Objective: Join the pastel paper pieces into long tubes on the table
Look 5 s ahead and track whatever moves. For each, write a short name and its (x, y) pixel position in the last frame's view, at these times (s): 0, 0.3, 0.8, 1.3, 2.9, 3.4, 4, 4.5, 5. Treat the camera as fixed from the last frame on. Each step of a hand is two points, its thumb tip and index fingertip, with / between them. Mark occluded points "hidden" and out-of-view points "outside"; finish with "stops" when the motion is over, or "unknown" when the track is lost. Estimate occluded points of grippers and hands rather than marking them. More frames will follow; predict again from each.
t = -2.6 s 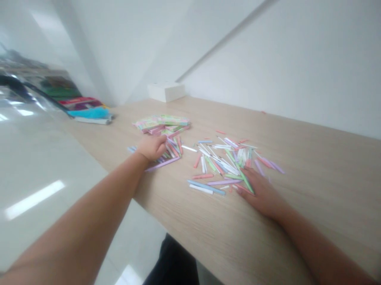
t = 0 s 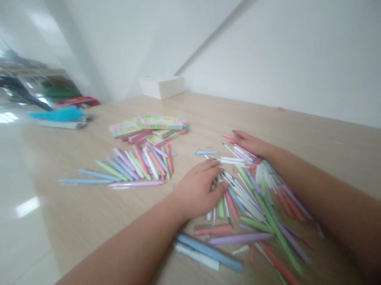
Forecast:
short lilac piece: hidden hidden hidden hidden (320, 185) (320, 185) (310, 161) hidden hidden
left hand: (227, 183)/(226, 170) (210, 169)/(201, 156) (202, 162)/(189, 156) (202, 162)/(187, 155) (274, 283)/(254, 201) outside/(319, 279) outside/(314, 246) outside/(312, 242) outside/(311, 244)
right hand: (232, 138)/(231, 132) (217, 138)/(214, 134) (208, 142)/(203, 137) (194, 137)/(189, 136) outside outside/(346, 284) (306, 151)/(307, 149) (274, 147)/(271, 156) (272, 153)/(265, 152)

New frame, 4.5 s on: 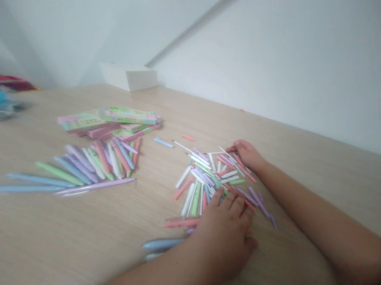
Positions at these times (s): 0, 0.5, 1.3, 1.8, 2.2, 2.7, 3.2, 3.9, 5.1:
short lilac piece: hidden hidden hidden hidden hidden hidden hidden (288, 228) (290, 236)
left hand: (263, 239)/(256, 206) (260, 238)/(255, 207) (258, 235)/(255, 207) (258, 235)/(255, 206) (257, 232)/(255, 206) (258, 238)/(252, 206) (279, 246)/(274, 231) (275, 222)/(277, 217) (263, 225)/(263, 224)
right hand: (235, 140)/(233, 148) (234, 145)/(229, 144) (221, 156)/(222, 157) (220, 153)/(219, 154) (223, 150)/(222, 149) (219, 150)/(221, 150) (273, 226)/(273, 236) (287, 232)/(273, 209) (268, 233)/(260, 218)

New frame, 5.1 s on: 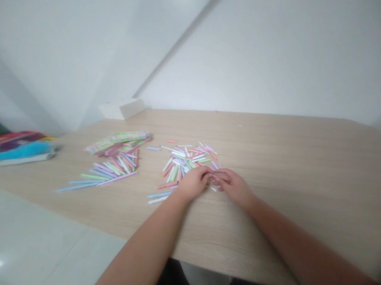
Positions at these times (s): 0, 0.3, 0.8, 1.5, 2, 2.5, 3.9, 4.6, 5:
pink tube piece: (167, 185) (167, 185) (167, 185) (167, 185) (177, 182) (189, 179) (200, 194) stops
left hand: (210, 175)/(214, 175) (213, 178)/(215, 180) (215, 175)/(216, 178) (207, 174)/(208, 180) (174, 180)/(172, 184) (191, 179)/(193, 181) (206, 193)/(210, 191) (207, 191)/(207, 191) (205, 191)/(206, 192)
right hand: (215, 179)/(213, 174) (216, 178)/(218, 179) (222, 172)/(218, 171) (214, 184)/(213, 176) (212, 188)/(213, 180) (208, 202)/(206, 194) (207, 198)/(203, 194) (209, 192)/(208, 188) (209, 192)/(210, 189)

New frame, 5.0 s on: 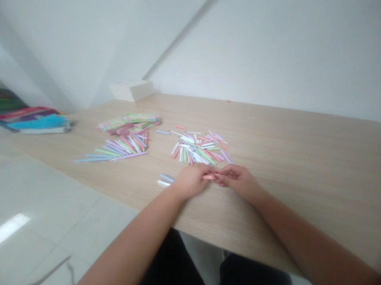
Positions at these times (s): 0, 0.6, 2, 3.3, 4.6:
pink tube piece: (208, 177) (208, 176) (208, 172) (211, 170) (210, 176)
right hand: (218, 177)/(218, 175) (218, 176)/(215, 175) (222, 171)/(221, 169) (223, 171)/(221, 170) (219, 178)/(213, 173)

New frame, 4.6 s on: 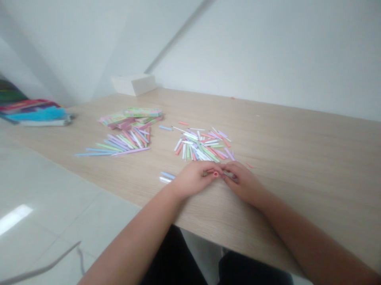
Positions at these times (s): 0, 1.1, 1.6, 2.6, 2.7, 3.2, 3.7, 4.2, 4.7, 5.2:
pink tube piece: (215, 174) (210, 159) (204, 155) hidden hidden hidden hidden hidden hidden hidden
left hand: (218, 175)/(223, 175) (212, 165)/(214, 154) (207, 160)/(208, 149) (220, 167)/(217, 167) (222, 167)/(217, 166) (223, 165)/(219, 165) stops
right hand: (223, 176)/(217, 171) (222, 180)/(213, 173) (228, 171)/(223, 167) (227, 169)/(223, 166) (233, 163)/(230, 160) (219, 130)/(218, 130) (205, 130)/(207, 126) (209, 138)/(210, 140) (207, 139)/(209, 140) (205, 138)/(207, 137)

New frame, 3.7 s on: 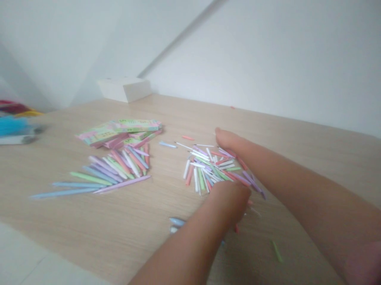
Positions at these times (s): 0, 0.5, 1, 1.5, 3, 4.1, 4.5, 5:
thin white stick: hidden hidden hidden hidden hidden hidden (222, 149) (281, 203)
left hand: (253, 204)/(243, 198) (251, 202)/(245, 195) (251, 202)/(245, 196) (251, 202)/(244, 197) (247, 198)/(244, 194) (248, 202)/(245, 195) (250, 198)/(245, 194) (266, 198)/(269, 197)
right hand: (214, 146)/(214, 140) (222, 158)/(222, 160) (220, 158)/(220, 159) (216, 158)/(218, 155) (214, 155)/(213, 155) (214, 158)/(214, 157) (224, 155)/(223, 153) (268, 201)/(266, 188)

